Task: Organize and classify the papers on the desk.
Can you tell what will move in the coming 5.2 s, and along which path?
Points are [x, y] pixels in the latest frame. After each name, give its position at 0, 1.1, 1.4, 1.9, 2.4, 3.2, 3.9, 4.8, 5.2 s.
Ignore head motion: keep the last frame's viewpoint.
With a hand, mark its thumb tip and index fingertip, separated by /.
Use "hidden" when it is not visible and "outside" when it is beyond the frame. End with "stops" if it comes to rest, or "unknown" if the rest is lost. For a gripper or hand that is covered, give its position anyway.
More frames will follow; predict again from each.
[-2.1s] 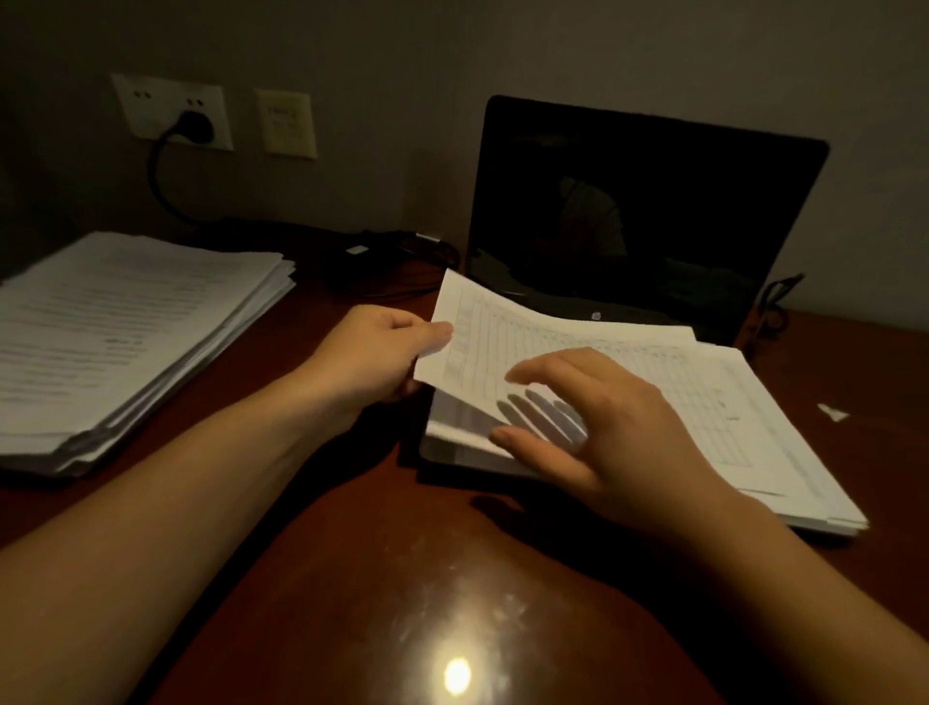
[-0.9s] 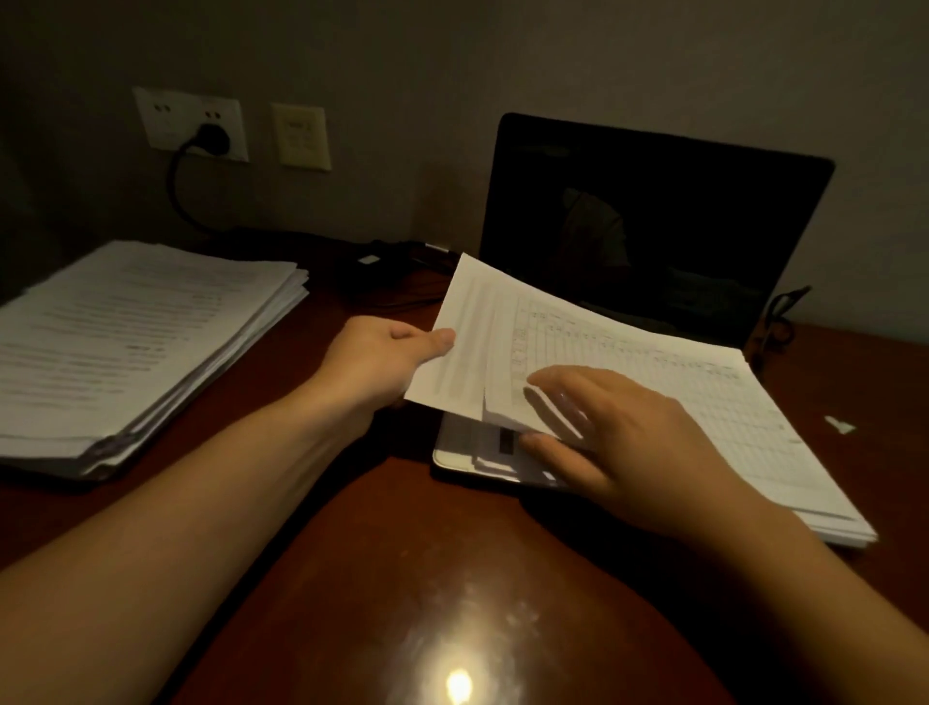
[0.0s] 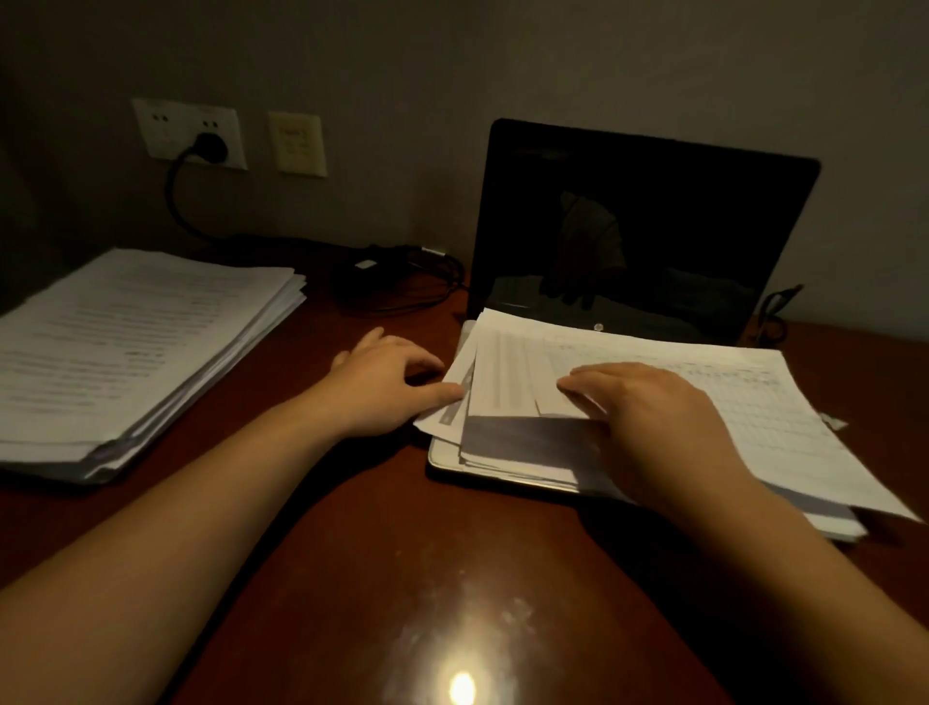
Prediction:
printed table sheets: [675, 400] [673, 396] [685, 400] [686, 396] [683, 393] [650, 391] [550, 350] [542, 306] [592, 231]
left hand: [464, 386]/[448, 368] [459, 328]/[470, 344] [456, 337]/[493, 337] [503, 405]/[446, 362] [483, 401]/[444, 395] [411, 275]/[444, 301] [481, 351]/[497, 344] [463, 302]/[463, 264] [475, 311]/[460, 246]
right hand: [577, 411]/[557, 392] [563, 421]/[540, 362] [599, 390]/[578, 335] [582, 395]/[566, 382] [582, 388]/[577, 378] [529, 423]/[529, 384] [591, 366]/[584, 323] [629, 345]/[626, 316] [658, 317]/[688, 285]

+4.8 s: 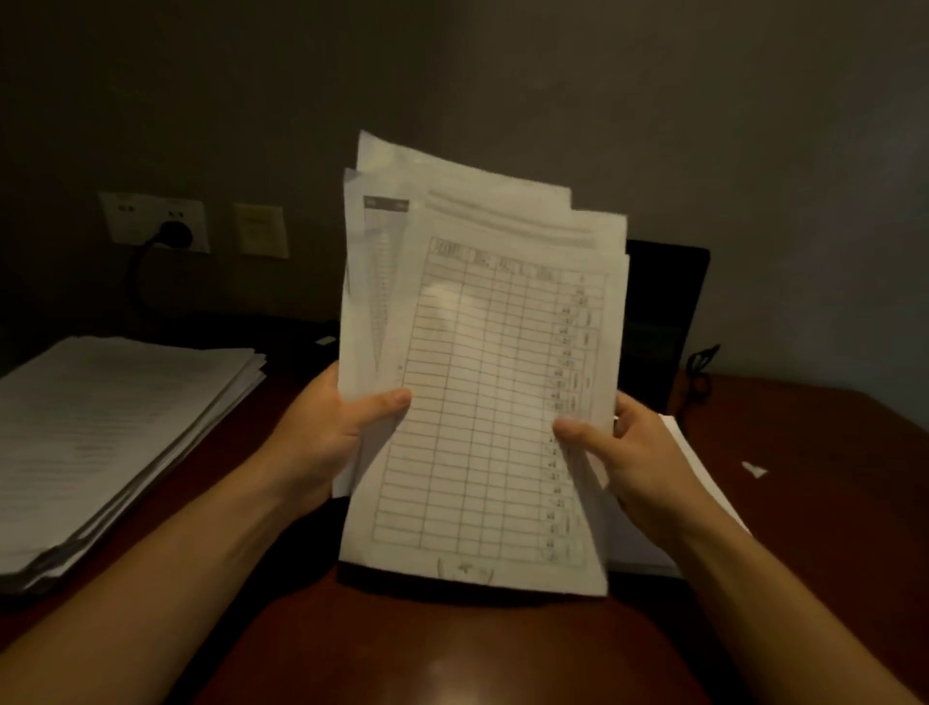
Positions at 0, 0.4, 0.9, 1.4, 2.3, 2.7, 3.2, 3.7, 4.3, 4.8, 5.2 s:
printed table sheets: [486, 381] [523, 316] [530, 335] [525, 333] [369, 391] [172, 426] [108, 443] [66, 444] stops
blank white sheets: [646, 531] [646, 531] [646, 531] [646, 531] [646, 531] [646, 531] [646, 531] [646, 531] [520, 489] [508, 498] [541, 484]
left hand: [408, 388]/[408, 353] [420, 395]/[405, 338] [410, 381]/[390, 321] [426, 393]/[383, 297] [245, 364]/[262, 352] [1, 407]/[22, 419] outside [356, 426]/[346, 435] [412, 450]/[400, 468] [392, 403]/[400, 447] [425, 468]/[385, 467]
right hand: [559, 418]/[557, 390] [579, 395]/[603, 365] [576, 395]/[619, 352] [563, 401]/[660, 306] [468, 385]/[447, 364] [248, 414]/[229, 401] [163, 440]/[189, 436] [439, 442]/[436, 442] [443, 535]/[437, 466] [420, 537]/[427, 479] [496, 486]/[497, 467]

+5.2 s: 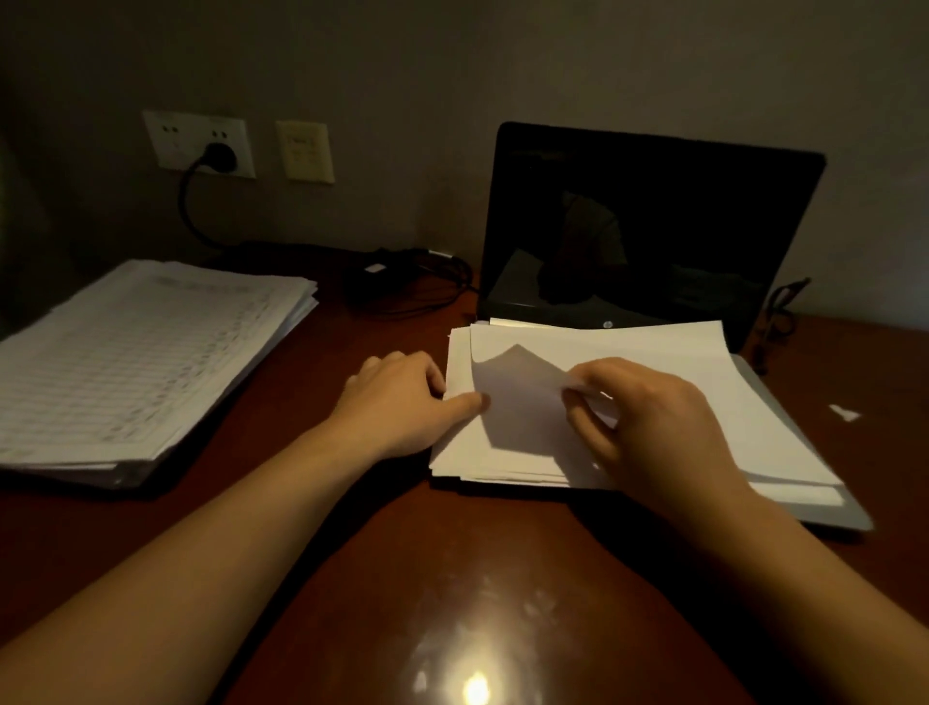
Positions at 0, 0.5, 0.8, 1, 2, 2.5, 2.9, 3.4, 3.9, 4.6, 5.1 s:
blank white sheets: [639, 400] [634, 393] [629, 394] [635, 402] [636, 395] [671, 395] [669, 403] [652, 403] [689, 406] [666, 397] [711, 418]
left hand: [488, 393]/[444, 391] [457, 356]/[427, 399] [447, 336]/[442, 356] [464, 336]/[462, 364] [441, 330]/[436, 374] [492, 383]/[467, 366] [462, 380]/[448, 404] [449, 326]/[448, 367] [472, 332]/[494, 352] [448, 330]/[447, 353] [574, 377]/[567, 350]
right hand: [564, 412]/[565, 393] [549, 433]/[553, 415] [535, 453]/[536, 432] [520, 474]/[505, 404] [542, 453]/[513, 407] [589, 413]/[575, 347] [575, 428]/[548, 380] [551, 427]/[517, 384] [526, 434]/[510, 369] [538, 429]/[522, 405] [553, 397]/[532, 369]

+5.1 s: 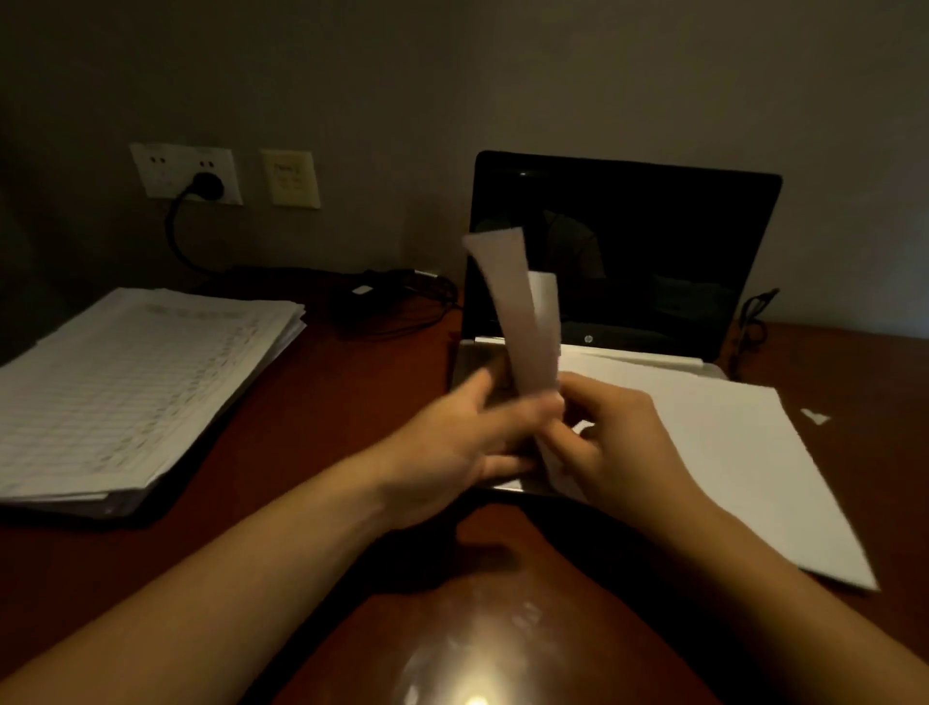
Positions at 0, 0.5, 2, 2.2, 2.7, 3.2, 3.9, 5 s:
blank white sheets: [668, 429] [535, 424] [542, 262] [465, 287] [147, 348] [135, 401] hidden hidden
thick paper stack: [133, 410] [133, 410] [133, 410] [133, 410] [133, 410] [160, 415] [199, 423] [235, 407]
left hand: [551, 392]/[546, 366] [443, 355]/[444, 328] [449, 255]/[453, 230] [361, 248]/[369, 221] [31, 284]/[65, 288] [39, 361]/[37, 351] [99, 376]/[85, 375] [125, 352]/[139, 321]
right hand: [534, 411]/[513, 385] [598, 380]/[643, 301] [632, 225]/[637, 192] [554, 219]/[552, 185] [226, 278]/[247, 258] [201, 357]/[247, 318] [265, 331]/[306, 341] [268, 334]/[352, 327]

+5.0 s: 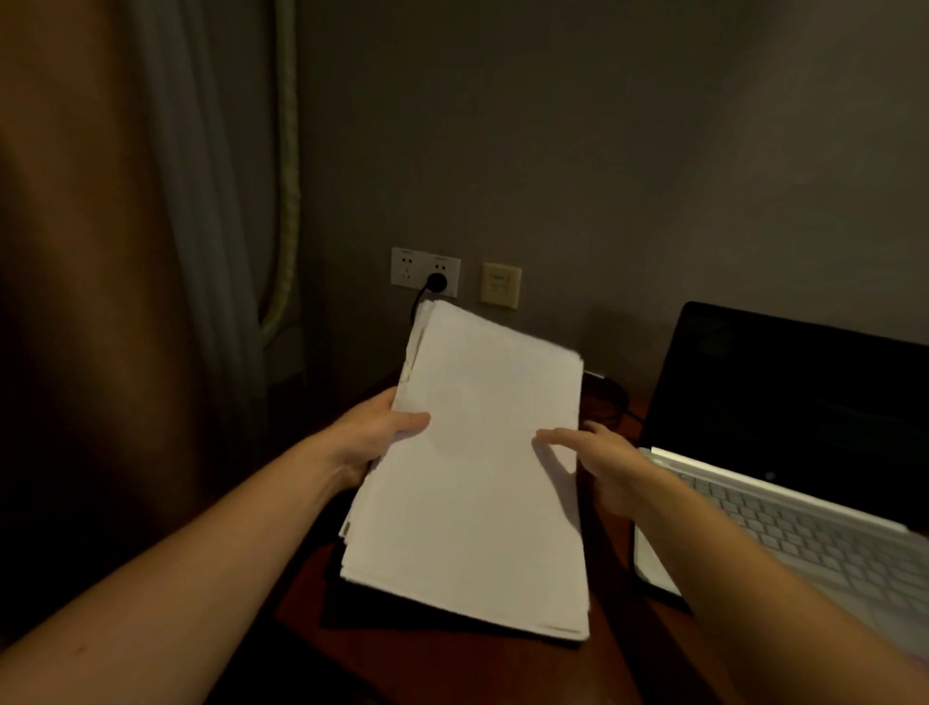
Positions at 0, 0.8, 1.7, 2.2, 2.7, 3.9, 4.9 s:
thick paper stack: [479, 472] [545, 391] [543, 370] [548, 313] [527, 355] [516, 392] [544, 314]
left hand: [429, 421]/[435, 399] [457, 320]/[450, 306] [462, 345]/[451, 330] [502, 267]/[484, 197] [431, 308]/[428, 290] [410, 386]/[411, 380] [479, 276]/[480, 275]
right hand: [523, 427]/[559, 424] [618, 331]/[637, 313] [598, 374]/[606, 346] [596, 291]/[592, 274] [639, 363]/[645, 342] [602, 406]/[604, 389] [633, 269]/[668, 233]

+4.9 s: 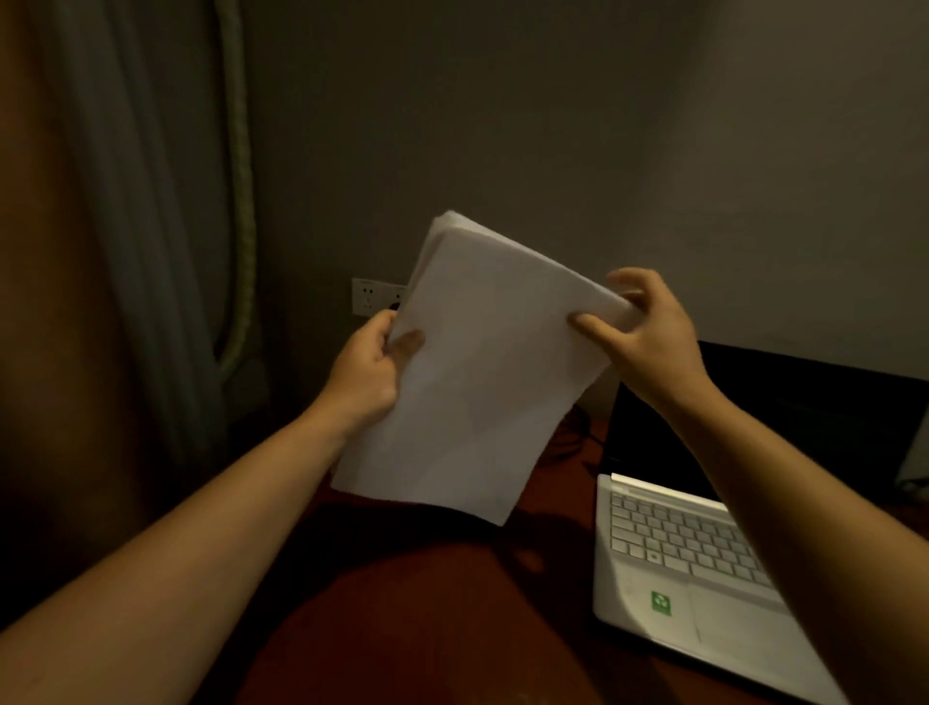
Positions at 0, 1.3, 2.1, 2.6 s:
thick paper stack: [479, 371] [462, 403] [372, 501] [358, 493]
left hand: [425, 322]/[426, 320] [386, 381]/[387, 375] [309, 455]/[305, 450] [295, 455]/[301, 441]
right hand: [573, 312]/[606, 275] [524, 399]/[527, 384] [434, 510]/[439, 506] [409, 480]/[426, 466]

